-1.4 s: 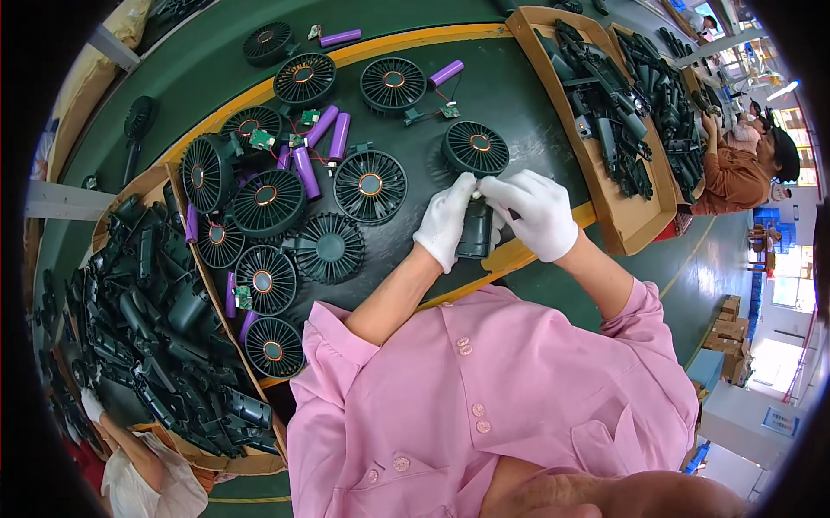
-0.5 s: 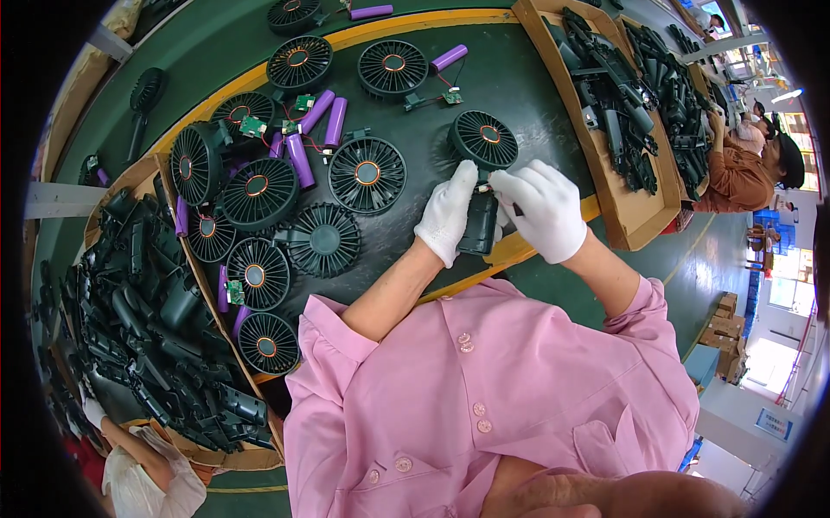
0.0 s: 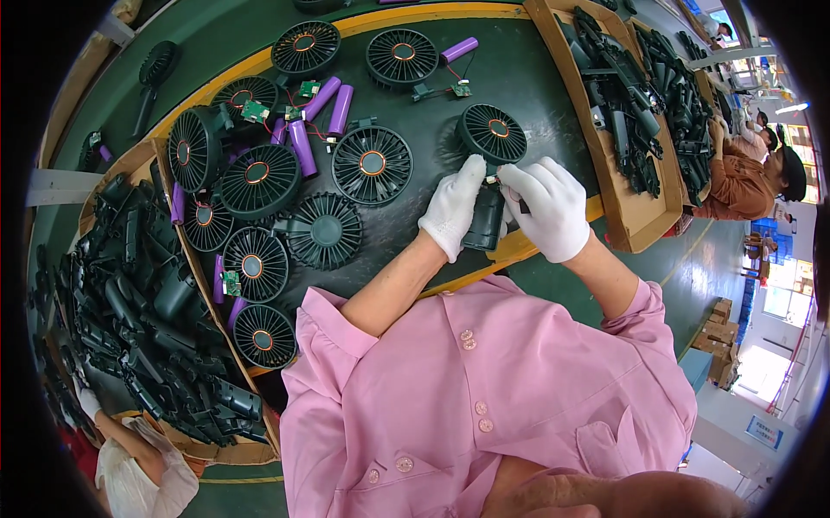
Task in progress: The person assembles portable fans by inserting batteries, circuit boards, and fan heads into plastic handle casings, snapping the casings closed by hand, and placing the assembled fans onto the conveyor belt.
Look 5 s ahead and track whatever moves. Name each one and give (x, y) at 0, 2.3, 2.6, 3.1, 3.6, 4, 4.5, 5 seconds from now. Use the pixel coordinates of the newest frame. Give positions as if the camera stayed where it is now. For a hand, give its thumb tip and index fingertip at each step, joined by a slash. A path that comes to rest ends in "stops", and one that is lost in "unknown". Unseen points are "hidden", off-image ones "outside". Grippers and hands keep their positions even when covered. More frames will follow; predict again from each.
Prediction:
dark green fan head: (493, 133) (474, 130) (475, 130) (474, 131) (471, 131) (473, 132) (479, 134) (470, 132)
purple battery: hidden (524, 197) (501, 212) (490, 223) (483, 224) (479, 225) (477, 221) (471, 216)
left hand: (478, 157)/(499, 188) (479, 171)/(492, 174) (480, 172)/(492, 175) (484, 175)/(489, 174) (483, 175)/(489, 174) (482, 174)/(486, 173) (483, 180)/(490, 181) (476, 172)/(483, 173)
right hand: (514, 189)/(506, 173) (528, 230)/(531, 198) (509, 252)/(511, 235) (489, 251)/(493, 224) (497, 241)/(514, 223) (514, 244)/(508, 236) (616, 82)/(626, 80) (606, 88)/(616, 81)

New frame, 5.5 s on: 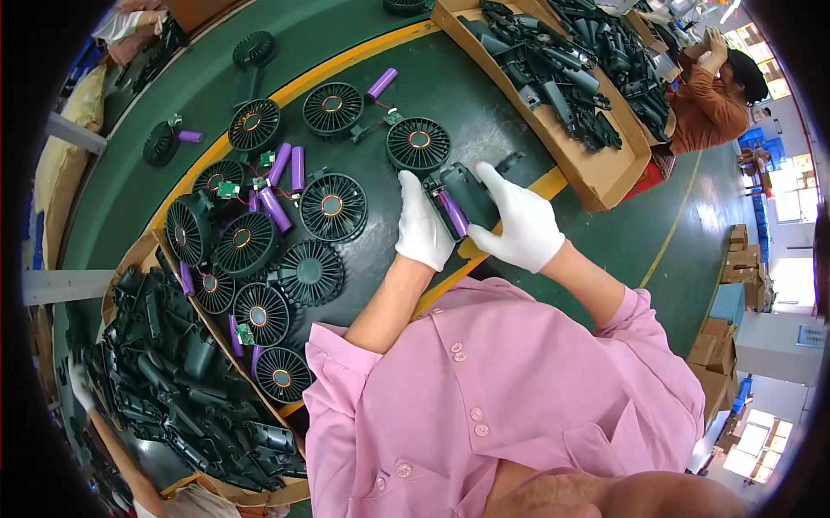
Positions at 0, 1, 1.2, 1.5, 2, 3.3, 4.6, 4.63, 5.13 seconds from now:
dark green fan head: (418, 145) (407, 148) (402, 152) (410, 151) (435, 161) (436, 140) (426, 131) (424, 131) (415, 151)
dark green handle cover: (472, 196) (444, 206) (445, 209) (454, 229) (485, 216) (486, 197) (482, 192) (480, 192) (472, 198)
dark green handle cover: (506, 166) (488, 144) stops
left hand: (397, 168)/(449, 161) (397, 172)/(464, 167) (399, 177)/(464, 173) (434, 183)/(466, 181) (431, 191)/(440, 181) (444, 198)/(436, 172) (426, 189)/(441, 164) (427, 189)/(440, 165) (441, 206)/(441, 187)
right hand: (476, 227)/(481, 166) (466, 232)/(455, 174) (471, 242)/(459, 180) (473, 259)/(464, 190) (454, 244)/(462, 179) (447, 240)/(445, 231) (482, 186)/(450, 218) (482, 187)/(449, 217) (447, 236)/(456, 201)

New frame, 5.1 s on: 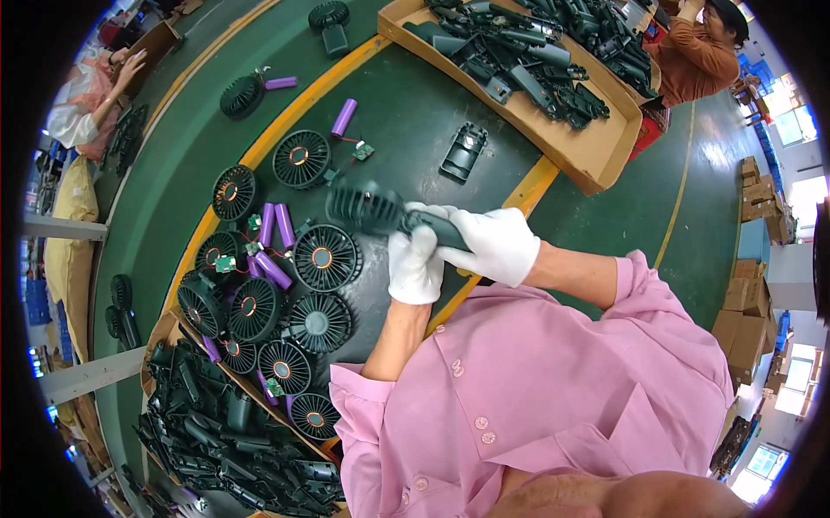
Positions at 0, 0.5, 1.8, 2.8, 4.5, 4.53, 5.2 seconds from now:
dark green fan head: (363, 207) (333, 197) (301, 25) stops
dark green handle cover: (440, 231) (414, 229) (329, 37) stops
dark green fan head: (241, 96) (241, 96) (265, 55) (433, 104) (407, 128) (398, 130) (407, 115)
purple battery: (280, 83) (280, 83) (280, 83) (453, 196) (456, 189) stops
left hand: (423, 233)/(422, 209) (378, 225)/(394, 200) (392, 219)/(415, 201) (404, 211)/(402, 194) outside outside (195, 370)/(179, 364)
right hand: (441, 256)/(443, 218) (439, 263)/(437, 221) (264, 95)/(272, 51) (407, 107)/(393, 110) (423, 119)/(401, 108) (422, 113)/(398, 108) (404, 159)/(399, 125)

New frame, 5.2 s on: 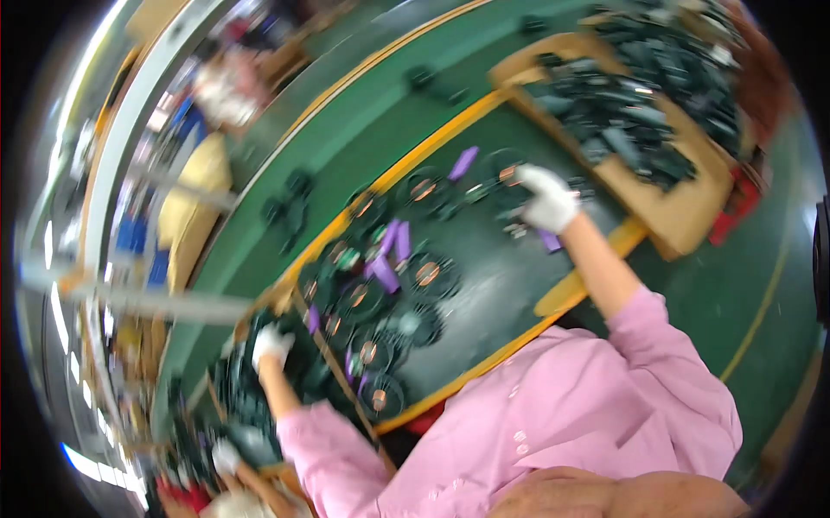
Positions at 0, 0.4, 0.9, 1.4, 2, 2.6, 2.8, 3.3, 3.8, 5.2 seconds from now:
dark green fan head: (506, 176) (511, 183) (546, 194) (507, 222) (512, 218) (449, 214) (455, 214) (440, 219) (453, 213) (504, 227)
dark green handle casing: hidden hidden (530, 248) (490, 276) (518, 293) (487, 284) (489, 286) (491, 281) (492, 286) (520, 294)
purple battery: (550, 240) hidden hidden hidden hidden hidden hidden hidden (542, 295) hidden
left hand: (291, 334)/(277, 324) (390, 285)/(386, 254) (518, 251)/(519, 225) (500, 265)/(494, 230) (521, 265)/(530, 255) (466, 246)/(491, 246) (465, 245)/(493, 244) (464, 249)/(484, 240) (474, 249)/(493, 246) (502, 248)/(530, 264)
right hand: (515, 207)/(512, 178) (523, 175)/(503, 168) (554, 191)/(535, 185) (508, 222)/(507, 192) (513, 211)/(507, 202) (512, 266)/(501, 257) (515, 267)/(508, 251) (505, 270)/(505, 255) (526, 291)/(520, 286) (528, 262)/(518, 253)

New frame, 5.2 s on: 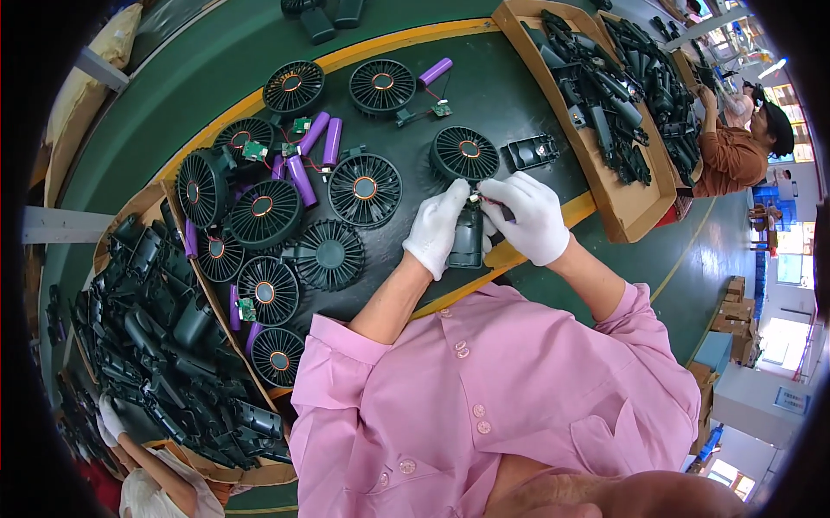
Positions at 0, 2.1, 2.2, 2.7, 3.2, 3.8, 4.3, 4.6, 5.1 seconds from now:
dark green handle cover: (529, 152) (529, 152) (529, 152) (529, 152) (529, 152) (529, 152) (529, 152) (529, 152) (514, 143)
dark green fan head: (464, 155) (458, 150) (459, 149) (437, 144) stops
purple battery: hidden hidden hidden (483, 216) (466, 230) (468, 241) (461, 229) stops
left hand: (459, 179)/(481, 205) (477, 214)/(483, 199) (466, 194)/(479, 192) (449, 178)/(462, 179) (458, 182)/(465, 183) stops
right hand: (487, 204)/(484, 190) (480, 215)/(462, 180) (478, 207)/(464, 162) (491, 240)/(492, 218) (462, 259)/(460, 223) (477, 260)/(488, 242) (479, 257)/(502, 250) (473, 246)/(504, 250) (521, 160)/(508, 128)

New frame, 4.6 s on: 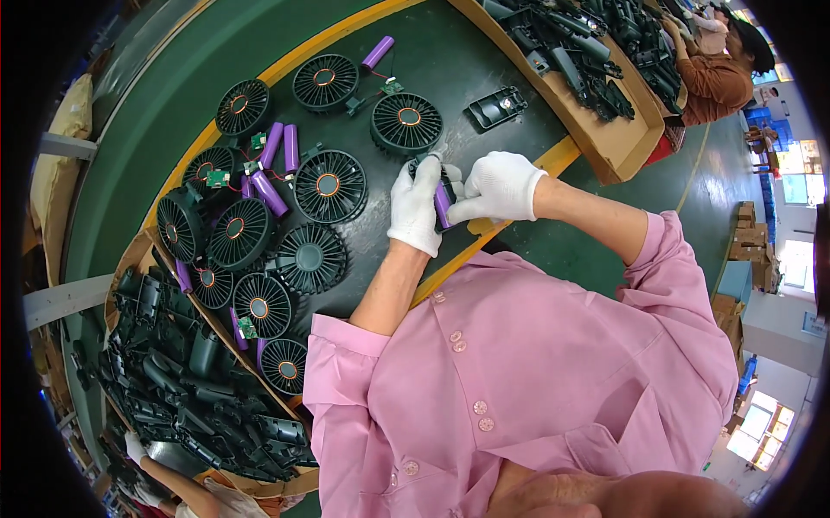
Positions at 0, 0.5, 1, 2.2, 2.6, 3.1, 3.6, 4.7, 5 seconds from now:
dark green handle cover: (497, 107) (480, 103) (454, 134) (441, 176) (448, 173) (442, 174) (447, 173) (430, 185) (429, 185)
dark green fan head: (406, 123) (401, 123) (391, 121) (400, 119) (401, 120) (404, 126) (414, 118) (343, 156) (347, 142)
left hand: (433, 158)/(441, 160) (430, 158)/(439, 159) (388, 149)/(438, 146) (381, 153)/(444, 141) (453, 164)/(450, 145) (461, 172)/(448, 158) (476, 182)/(452, 157) (400, 175)/(400, 152) (403, 165)/(403, 145)
right hand: (454, 217)/(489, 214) (489, 119)/(467, 90) (471, 131)/(472, 98) (456, 208)/(441, 140) (469, 207)/(450, 139) (470, 222)/(452, 149) (463, 227)/(458, 151) (427, 213)/(424, 183) (422, 216)/(422, 186)

